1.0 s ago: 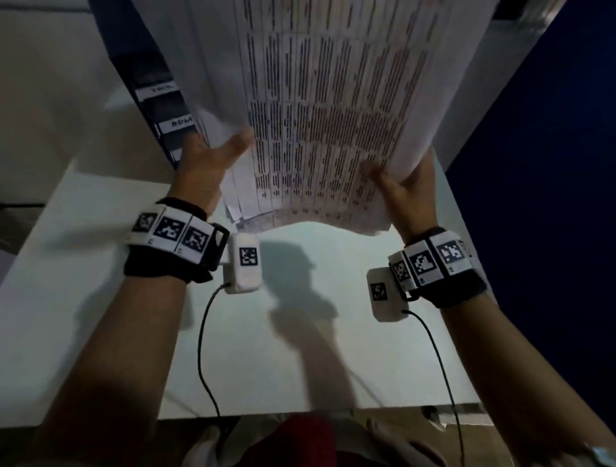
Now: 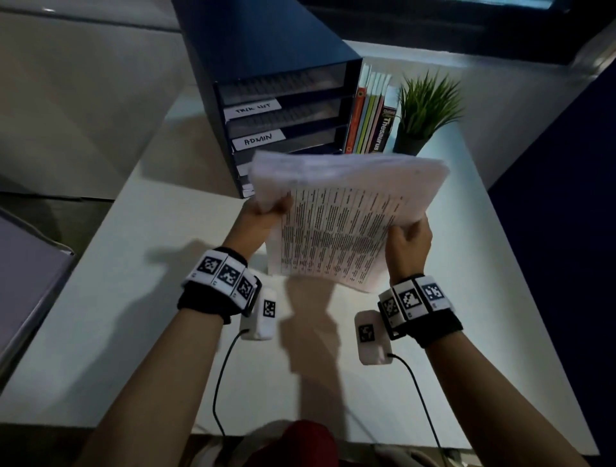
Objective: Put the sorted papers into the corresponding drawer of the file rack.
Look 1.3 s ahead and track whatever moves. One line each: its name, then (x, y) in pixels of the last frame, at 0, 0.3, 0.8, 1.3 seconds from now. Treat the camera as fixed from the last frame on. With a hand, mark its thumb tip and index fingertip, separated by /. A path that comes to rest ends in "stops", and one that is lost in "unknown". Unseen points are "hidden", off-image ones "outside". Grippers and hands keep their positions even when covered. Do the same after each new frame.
stack of printed H.R. papers: (342, 220) (314, 241) (306, 212) (295, 172)
left hand: (285, 199)/(286, 199) (252, 212)/(254, 181) (249, 198)/(247, 174) (247, 196)/(247, 181)
right hand: (395, 231)/(393, 217) (374, 209)/(374, 198) (357, 240)/(356, 232) (330, 204)/(328, 209)

